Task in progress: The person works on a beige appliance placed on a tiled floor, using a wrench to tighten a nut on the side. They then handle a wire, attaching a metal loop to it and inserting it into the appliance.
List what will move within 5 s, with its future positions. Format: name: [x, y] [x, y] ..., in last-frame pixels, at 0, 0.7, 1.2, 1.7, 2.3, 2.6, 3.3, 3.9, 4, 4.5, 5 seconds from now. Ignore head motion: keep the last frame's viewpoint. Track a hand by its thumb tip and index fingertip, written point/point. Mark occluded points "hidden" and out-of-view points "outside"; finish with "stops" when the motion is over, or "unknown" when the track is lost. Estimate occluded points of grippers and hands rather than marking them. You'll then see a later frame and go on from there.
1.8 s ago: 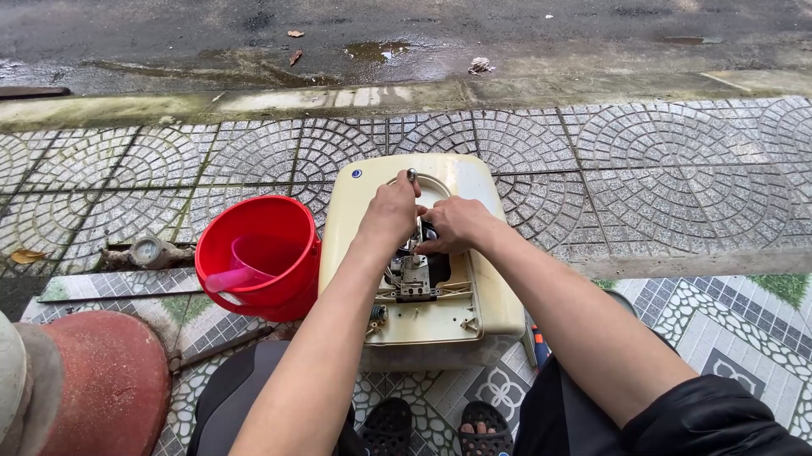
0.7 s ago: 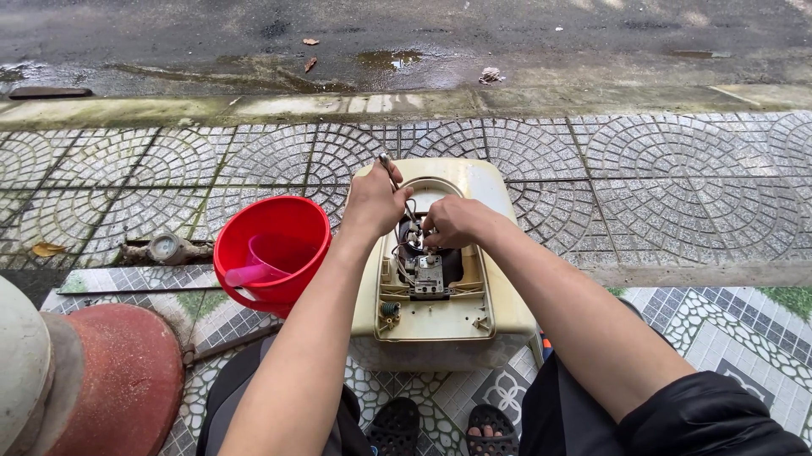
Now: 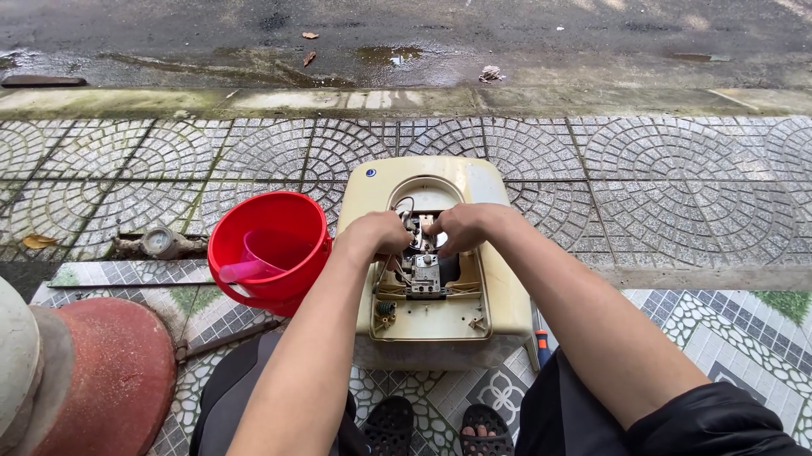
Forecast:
beige water heater: [431, 262] [431, 262] [431, 262] [431, 262] [431, 262] [431, 262] [431, 262] [431, 262] [431, 262] [428, 272] [417, 280]
small metal wrench: [398, 238] [398, 226] [416, 207] [420, 207] [427, 219] [422, 213] [432, 217] [429, 220] [430, 221] [407, 196] [396, 164]
left hand: [403, 238]/[398, 256] [407, 228]/[408, 255] [425, 192]/[424, 210] [427, 200]/[427, 209] [431, 219]/[439, 222] [426, 217]/[437, 220] [438, 221]/[429, 217] [433, 223]/[432, 224] [433, 223]/[431, 226] [418, 209]/[415, 203] [413, 175]/[408, 171]
right hand: [439, 253]/[427, 236] [442, 250]/[427, 231] [428, 228]/[421, 221] [430, 231]/[422, 221] [441, 247]/[436, 231] [440, 248]/[432, 225] [441, 256]/[432, 231] [442, 255]/[431, 228] [443, 254]/[432, 228] [465, 266]/[486, 226] [476, 279]/[489, 247]

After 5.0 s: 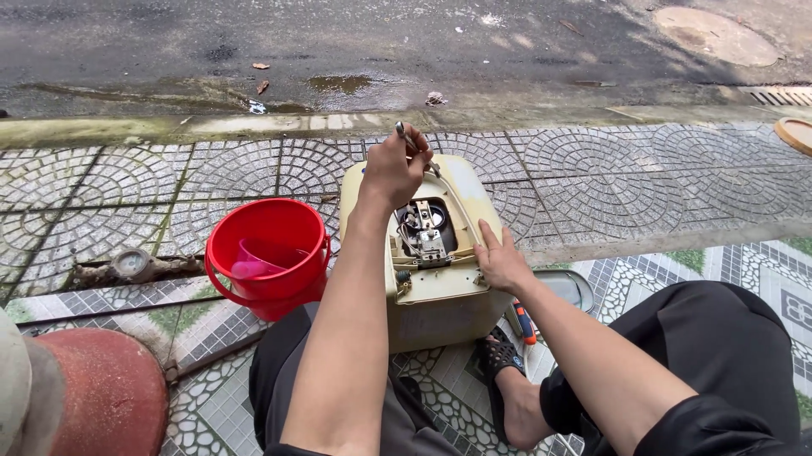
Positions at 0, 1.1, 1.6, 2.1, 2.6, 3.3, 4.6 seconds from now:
beige water heater: [425, 253] [437, 251] [478, 246] [513, 215] [524, 217] [516, 220] [432, 218]
small metal wrench: [414, 147] [336, 211] [383, 273] [422, 282] [433, 228] [442, 224] [366, 247]
left hand: [428, 155]/[425, 151] [340, 215]/[337, 217] [397, 266]/[377, 285] [436, 238]/[439, 252] [443, 214]/[436, 220] [462, 210]/[449, 229] [389, 230]/[383, 254]
right hand: [476, 244]/[480, 220] [484, 239]/[491, 214] [567, 231]/[563, 226] [593, 257]/[586, 258] [564, 280]/[560, 276] [557, 286]/[552, 286] [593, 356]/[596, 331]

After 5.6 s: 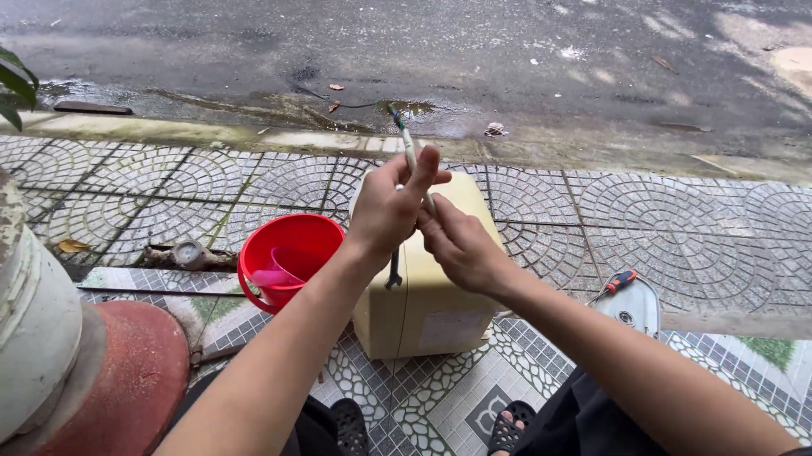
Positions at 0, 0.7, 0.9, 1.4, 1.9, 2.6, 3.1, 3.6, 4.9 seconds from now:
white cable with dark wire ends: [414, 165] [408, 268] [394, 286] [385, 307] [364, 302] [299, 340] [326, 335] [351, 334] [348, 322]
left hand: [440, 147]/[439, 164] [411, 271]/[413, 291] [420, 242]/[414, 244] [426, 234]/[424, 229] [386, 238]/[393, 242] [298, 291]/[311, 289] [322, 292]/[342, 288] [332, 286]/[347, 286] [346, 286]/[359, 288]
right hand: [420, 212]/[418, 228] [487, 178]/[475, 178] [453, 203]/[445, 205] [419, 246]/[412, 256] [416, 272]/[413, 262] [471, 296]/[456, 260] stops

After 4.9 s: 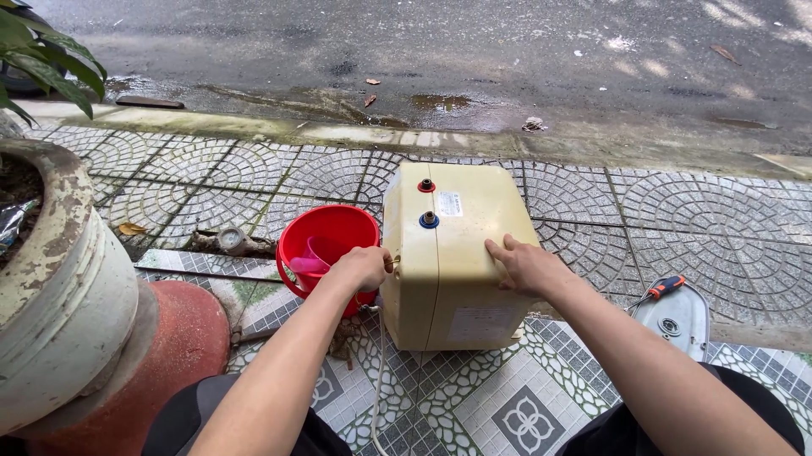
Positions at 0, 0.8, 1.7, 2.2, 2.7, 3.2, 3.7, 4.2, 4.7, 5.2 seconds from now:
small metal wrench: hidden hidden hidden hidden [327, 302] hidden hidden hidden [358, 353] [352, 345]
white cable with dark wire ends: [379, 307] [375, 310] [386, 319] [382, 316] [382, 317] [386, 323] [383, 320] [387, 318] [390, 323] [382, 319]
left hand: [377, 271]/[390, 274] [382, 275]/[392, 276] [384, 267]/[391, 267] [385, 272]/[392, 272] [383, 269]/[386, 266] [387, 275]/[386, 269] [390, 262]/[390, 267] [391, 269]/[394, 261] [392, 283]/[386, 284] [381, 275]/[382, 273]
right hand: [504, 290]/[490, 245] [496, 290]/[504, 238] [509, 239]/[529, 261] [505, 237]/[529, 265] [504, 236]/[526, 265] [504, 239]/[523, 266] [444, 272]/[427, 241] [405, 287]/[402, 263] [393, 287]/[398, 264] [399, 265]/[398, 260]

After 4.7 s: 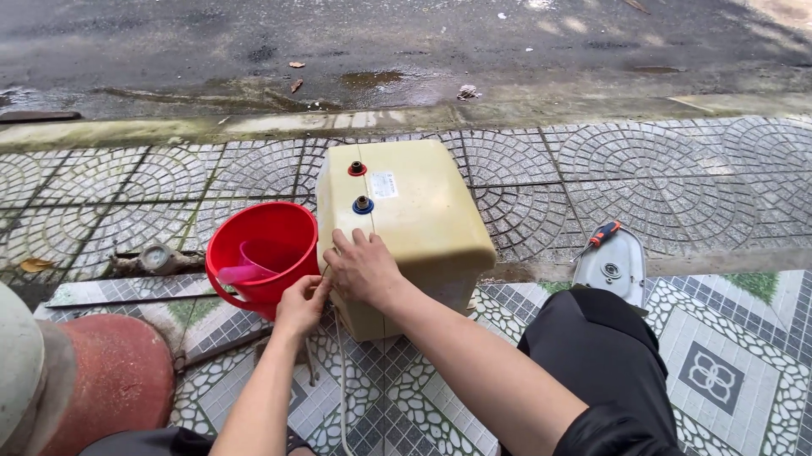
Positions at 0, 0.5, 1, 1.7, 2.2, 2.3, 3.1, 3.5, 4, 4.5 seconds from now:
white cable with dark wire ends: [337, 319] [327, 317] [338, 308] [336, 309] [331, 312] [329, 314] [336, 311] [323, 320] [325, 309] [323, 309]
left hand: [334, 277]/[329, 279] [320, 272]/[322, 269] [324, 267]/[324, 264] [333, 256]/[334, 255] [329, 255]/[326, 251] [331, 255]/[330, 252] [345, 270]/[353, 257] [336, 262]/[335, 254] [330, 264]/[328, 252] [337, 280]/[329, 255]
right hand: [334, 281]/[336, 257] [336, 258]/[334, 253] [424, 194]/[430, 184] [447, 209]/[471, 235] [454, 207]/[471, 230] [456, 202]/[469, 228] [467, 200]/[480, 226] [462, 204]/[474, 228] stops

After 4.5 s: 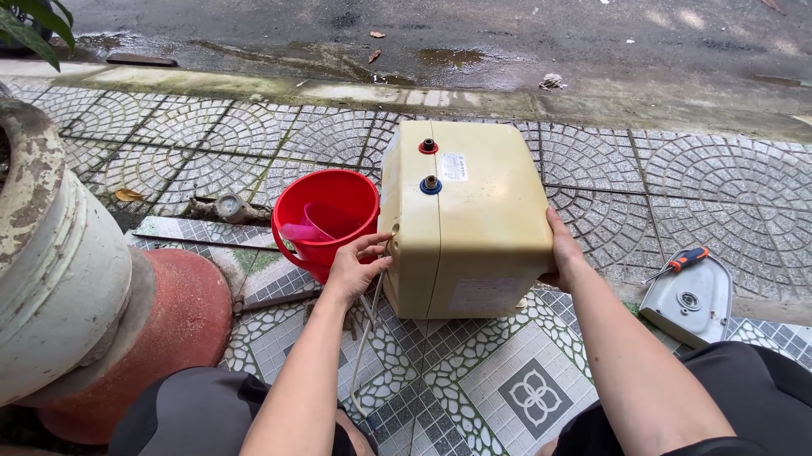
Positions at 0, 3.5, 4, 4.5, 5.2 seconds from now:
small metal wrench: hidden [378, 230] [410, 187] [454, 181] [469, 165]
right hand: [546, 206]/[546, 236] [391, 230]/[398, 231] [414, 194]/[420, 197] [470, 182]/[481, 195] [469, 175]/[485, 185]

